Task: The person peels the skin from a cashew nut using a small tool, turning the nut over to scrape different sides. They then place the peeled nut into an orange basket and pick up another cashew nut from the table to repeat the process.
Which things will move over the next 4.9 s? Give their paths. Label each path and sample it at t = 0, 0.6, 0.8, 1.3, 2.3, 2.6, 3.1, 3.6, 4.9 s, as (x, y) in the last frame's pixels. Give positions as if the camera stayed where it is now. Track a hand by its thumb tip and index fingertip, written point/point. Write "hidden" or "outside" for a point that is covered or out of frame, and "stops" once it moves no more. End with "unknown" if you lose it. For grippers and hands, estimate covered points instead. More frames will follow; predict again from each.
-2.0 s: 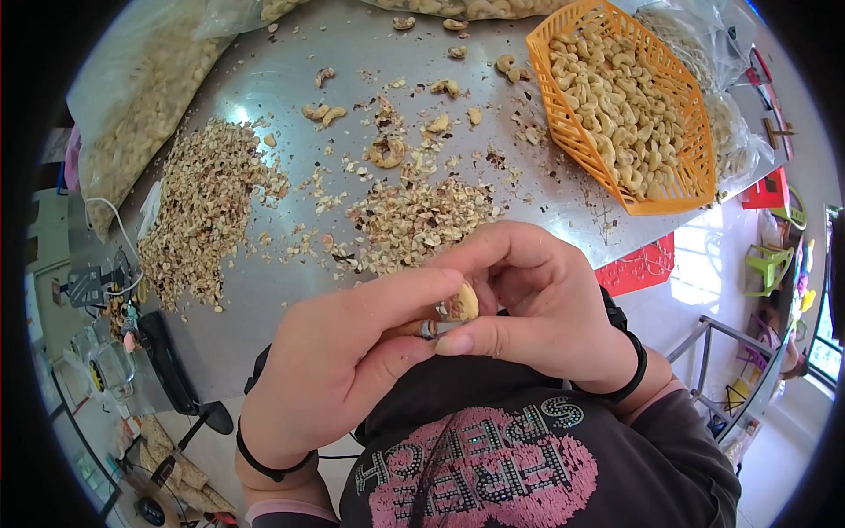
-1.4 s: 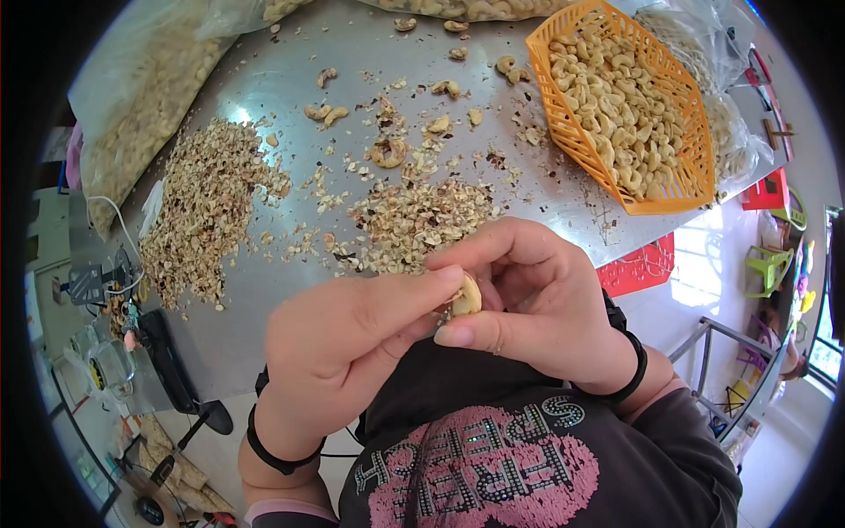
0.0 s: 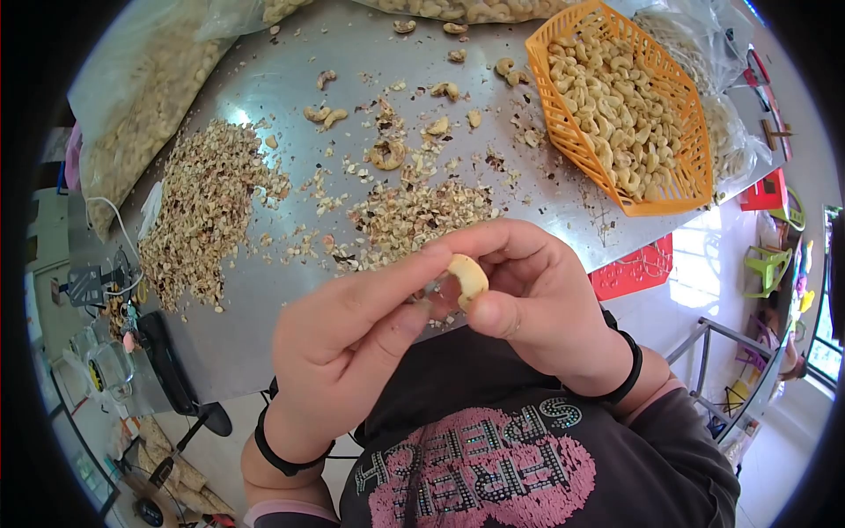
pale cashew nut: (471, 277) (476, 275) (480, 286) (473, 287) (467, 255) (460, 262) (452, 263) (466, 278) (466, 308)
small wooden-handled peeling knife: (421, 296) (443, 315) (449, 328) (452, 308) (432, 278) (425, 268) (411, 276) (432, 314) hidden
left hand: (416, 313)/(433, 257) (440, 337)/(440, 247) (448, 344)/(442, 246) (441, 318)/(446, 246) (428, 291)/(434, 227) (415, 290)/(426, 236) (406, 296)/(411, 239) (430, 326)/(437, 257) (412, 329)/(437, 278)
right hand: (469, 309)/(439, 251) (505, 292)/(437, 233) (533, 314)/(430, 245) (485, 311)/(446, 236) (479, 280)/(450, 231) (477, 285)/(445, 235) (467, 286)/(453, 227) (489, 267)/(466, 244) (492, 297)/(475, 272)

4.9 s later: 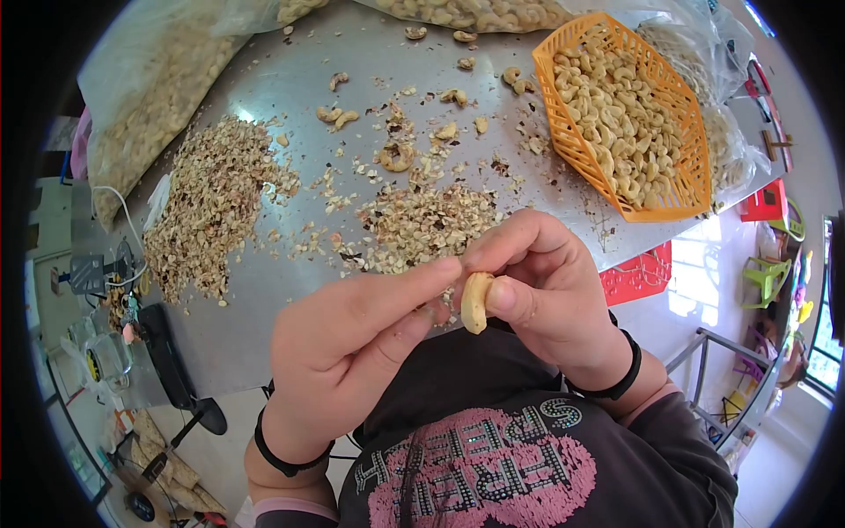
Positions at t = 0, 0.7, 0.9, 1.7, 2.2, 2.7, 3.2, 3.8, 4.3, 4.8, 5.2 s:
pale cashew nut: (474, 301) (536, 238) (506, 257) (531, 258) (533, 252) (505, 283) (501, 283) (476, 321) (463, 337) (445, 328) (454, 302)
small wooden-handled peeling knife: hidden hidden hidden hidden hidden (284, 343) (283, 336) (341, 334) (416, 328) (394, 326) (415, 329)
left hand: (421, 321)/(448, 271) (437, 444)/(444, 378) (461, 498)/(467, 448) outside/(536, 501) (413, 353)/(408, 319) (371, 338)/(370, 294) (375, 330)/(377, 284) (403, 343)/(423, 290) (439, 349)/(439, 309) (432, 350)/(420, 301) (417, 343)/(417, 269)
right hand: (499, 290)/(482, 267) (549, 237)/(531, 217) (522, 246)/(503, 223) (551, 257)/(533, 233) (551, 249)/(538, 230) (522, 274)/(513, 263) (519, 278)/(509, 263) (490, 313)/(474, 282) (476, 354)/(479, 316) (470, 339)/(461, 297) (481, 316)/(474, 288)

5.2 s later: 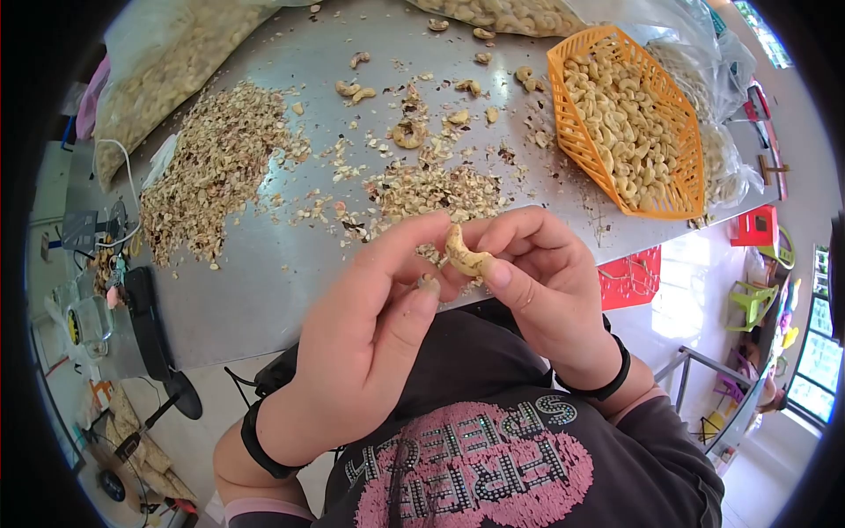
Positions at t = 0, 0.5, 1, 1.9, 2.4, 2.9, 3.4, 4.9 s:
pale cashew nut: (466, 257) (474, 264) (475, 264) (469, 280) (466, 263) (461, 269) (475, 266) (467, 284)
small wooden-handled peeling knife: (425, 281) (454, 305) (450, 301) (442, 295) (429, 281) (432, 284) (435, 286) (428, 273)
left hand: (427, 295)/(433, 222) (447, 323)/(455, 231) (433, 307)/(453, 240) (435, 311)/(462, 237) (426, 297)/(443, 230) (411, 287)/(441, 230) (419, 302)/(448, 228) (416, 290)/(443, 237)
right hand: (492, 272)/(487, 246) (490, 302)/(501, 239) (489, 298)/(496, 221) (490, 315)/(484, 244) (492, 289)/(475, 230) (494, 288)/(472, 235) (507, 280)/(476, 234) (490, 301)/(465, 251)

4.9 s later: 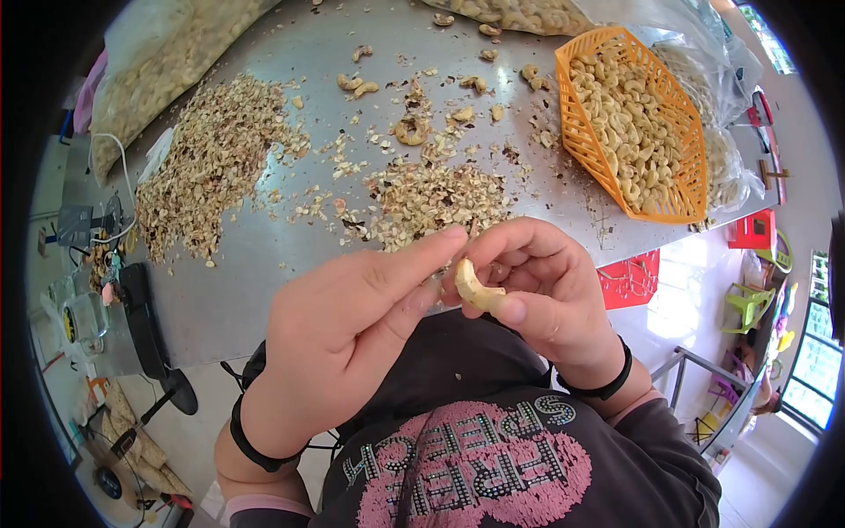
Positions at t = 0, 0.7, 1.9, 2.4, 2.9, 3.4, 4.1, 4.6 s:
pale cashew nut: (474, 289) (478, 253) (488, 261) (469, 266) (472, 280) hidden hidden hidden
small wooden-handled peeling knife: (434, 277) (439, 280) (463, 293) (422, 273) (414, 283) (303, 219) (327, 86) (430, 254)
cashew nut with brown skin: (349, 83) (349, 83) (349, 83) (349, 83) (349, 83) (349, 83) (354, 80) (483, 254)
left hand: (421, 294)/(451, 240) (432, 300)/(447, 220) (452, 303)/(475, 226) (430, 285)/(446, 226) (436, 301)/(459, 256) (328, 228)/(341, 190) (347, 95)/(341, 83) (454, 273)/(465, 236)
right hand: (498, 306)/(473, 254) (515, 252)/(485, 234) (513, 285)/(518, 257) (489, 291)/(498, 265) (492, 285)/(510, 258) (684, 170)/(694, 159) (585, 236)/(591, 213) (501, 265)/(481, 236)

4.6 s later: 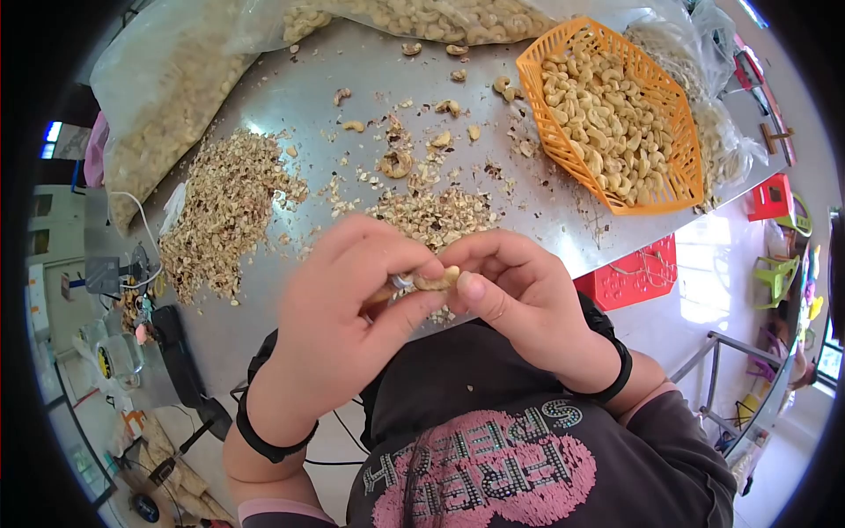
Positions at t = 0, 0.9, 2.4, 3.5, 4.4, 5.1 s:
small wooden-handled peeling knife: (400, 284) (434, 309) (438, 312) (433, 316) (430, 323) (434, 316)
cashew nut with brown skin: (437, 280) (466, 282) (470, 287) (466, 293) (460, 309) (469, 280)
left hand: (427, 297)/(426, 265) (431, 323)/(447, 260) (437, 332)/(453, 271) (434, 334)/(445, 270) (426, 345)/(449, 274) (434, 334)/(442, 255)
right hand: (465, 285)/(450, 260) (489, 283)/(480, 249) (476, 321)/(476, 247) (471, 331)/(470, 255) (462, 343)/(463, 285) (481, 312)/(467, 241)

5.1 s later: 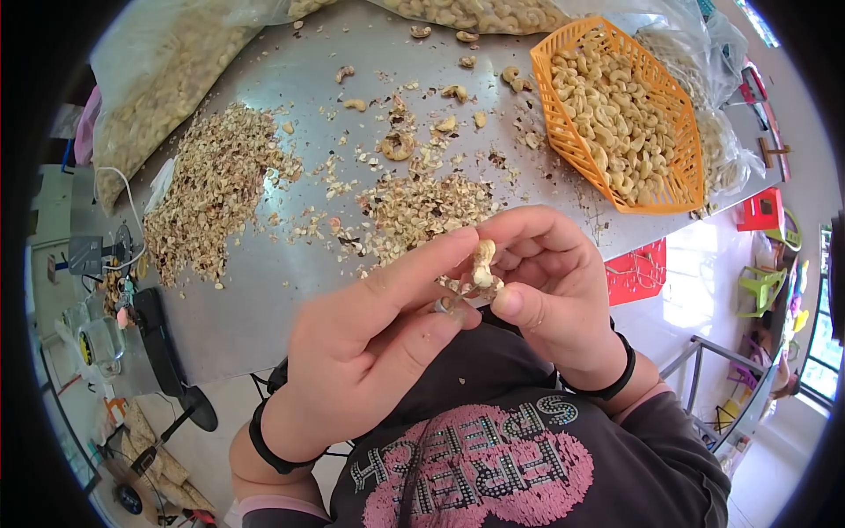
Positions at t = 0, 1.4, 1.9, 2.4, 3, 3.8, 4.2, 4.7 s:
small wooden-handled peeling knife: (445, 305) (442, 300) (431, 291) (440, 299) (437, 299) (434, 300) (425, 288) (439, 297)
cashew nut with brown skin: (485, 268) (479, 270) (467, 274) (471, 270) (470, 277) (467, 285) (470, 280) (470, 261)
left hand: (443, 325)/(457, 240) (442, 312)/(453, 241) (427, 308)/(443, 240) (440, 313)/(450, 238) (434, 303)/(463, 249) (433, 316)/(455, 252) (423, 304)/(443, 244) (440, 314)/(444, 233)
right hand: (497, 303)/(484, 226) (502, 262)/(486, 259) (488, 287)/(485, 269) (494, 283)/(483, 241) (470, 297)/(487, 269) (475, 314)/(492, 291) (485, 314)/(505, 278) (486, 284)/(476, 229)

